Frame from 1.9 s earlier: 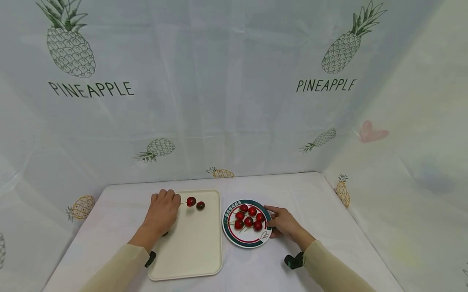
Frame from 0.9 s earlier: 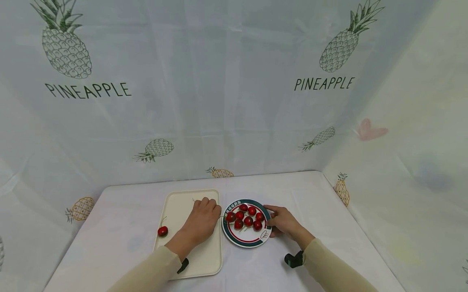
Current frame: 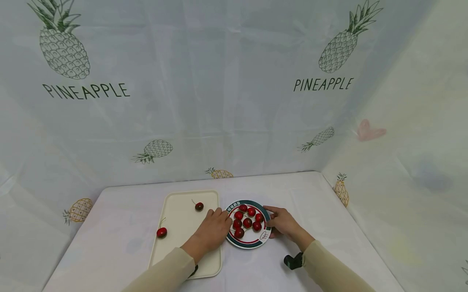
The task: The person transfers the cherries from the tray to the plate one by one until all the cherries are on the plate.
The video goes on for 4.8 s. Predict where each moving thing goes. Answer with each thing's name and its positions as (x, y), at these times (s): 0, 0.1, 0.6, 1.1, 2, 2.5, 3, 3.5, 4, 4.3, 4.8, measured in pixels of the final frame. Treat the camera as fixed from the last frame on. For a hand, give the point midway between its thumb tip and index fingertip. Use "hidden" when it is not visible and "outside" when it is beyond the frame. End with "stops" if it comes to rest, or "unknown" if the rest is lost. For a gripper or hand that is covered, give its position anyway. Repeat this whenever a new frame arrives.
dark red cherry with stem: (199, 206) (199, 206) (199, 206) (199, 206) (199, 206) (199, 206) (199, 206) (199, 206) (199, 207) (200, 205) (200, 196)
left hand: (227, 228) (228, 227) (229, 228) (232, 226) (200, 201) (189, 198) (194, 204) (186, 209) (185, 208) (185, 207) (186, 200)

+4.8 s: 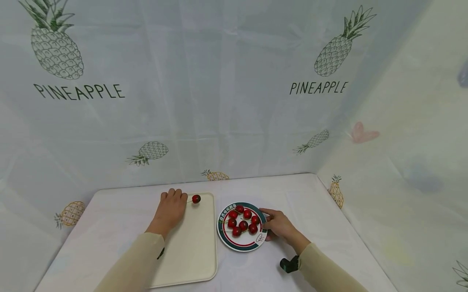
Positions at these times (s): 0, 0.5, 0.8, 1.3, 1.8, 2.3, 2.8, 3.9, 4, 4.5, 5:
dark red cherry with stem: (196, 199) (199, 199) (200, 200) (210, 200) (230, 212) (246, 230) (251, 236) stops
left hand: (181, 203) (184, 204) (186, 204) (195, 207) (216, 217) (233, 234) (239, 238) (219, 229) (212, 229) (169, 233) (150, 235)

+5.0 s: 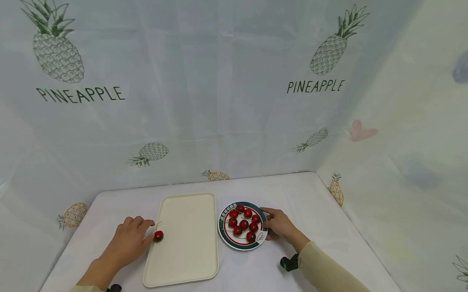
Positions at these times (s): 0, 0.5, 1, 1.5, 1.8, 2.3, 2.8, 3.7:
red cherry with stem: (158, 236) (158, 236) (158, 237) (158, 235) (159, 231) (177, 221) (214, 226) (240, 236)
left hand: (151, 235) (155, 227) (149, 234) (145, 241) (147, 238) (165, 231) (204, 232) (231, 237)

